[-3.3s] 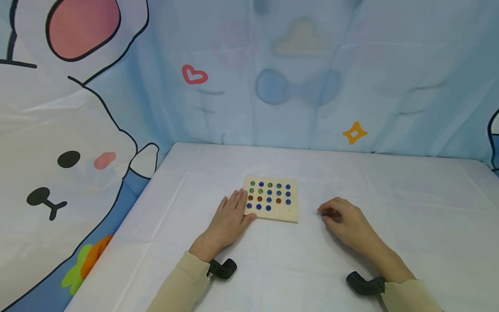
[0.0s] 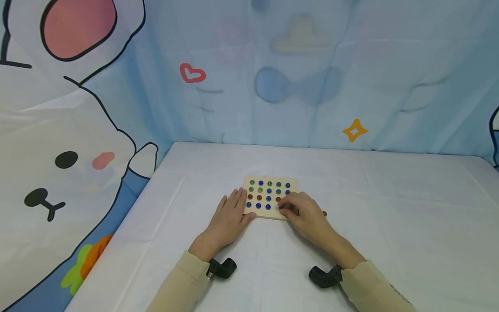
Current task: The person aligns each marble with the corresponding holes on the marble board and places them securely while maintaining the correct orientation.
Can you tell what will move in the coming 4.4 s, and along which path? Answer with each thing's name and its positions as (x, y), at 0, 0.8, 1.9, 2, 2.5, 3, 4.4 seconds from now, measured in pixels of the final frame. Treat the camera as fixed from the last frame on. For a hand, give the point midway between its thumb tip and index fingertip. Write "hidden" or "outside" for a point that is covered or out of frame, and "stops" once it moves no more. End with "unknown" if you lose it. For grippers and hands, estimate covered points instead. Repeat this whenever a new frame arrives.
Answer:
right hand: (292, 208) (292, 207) (321, 197) (322, 200) (329, 212) (327, 209) unknown

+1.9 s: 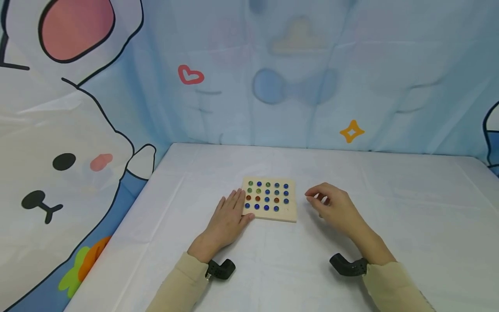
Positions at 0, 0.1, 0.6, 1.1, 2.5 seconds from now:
right hand: (318, 197) (320, 201) (326, 213) (325, 210) unknown

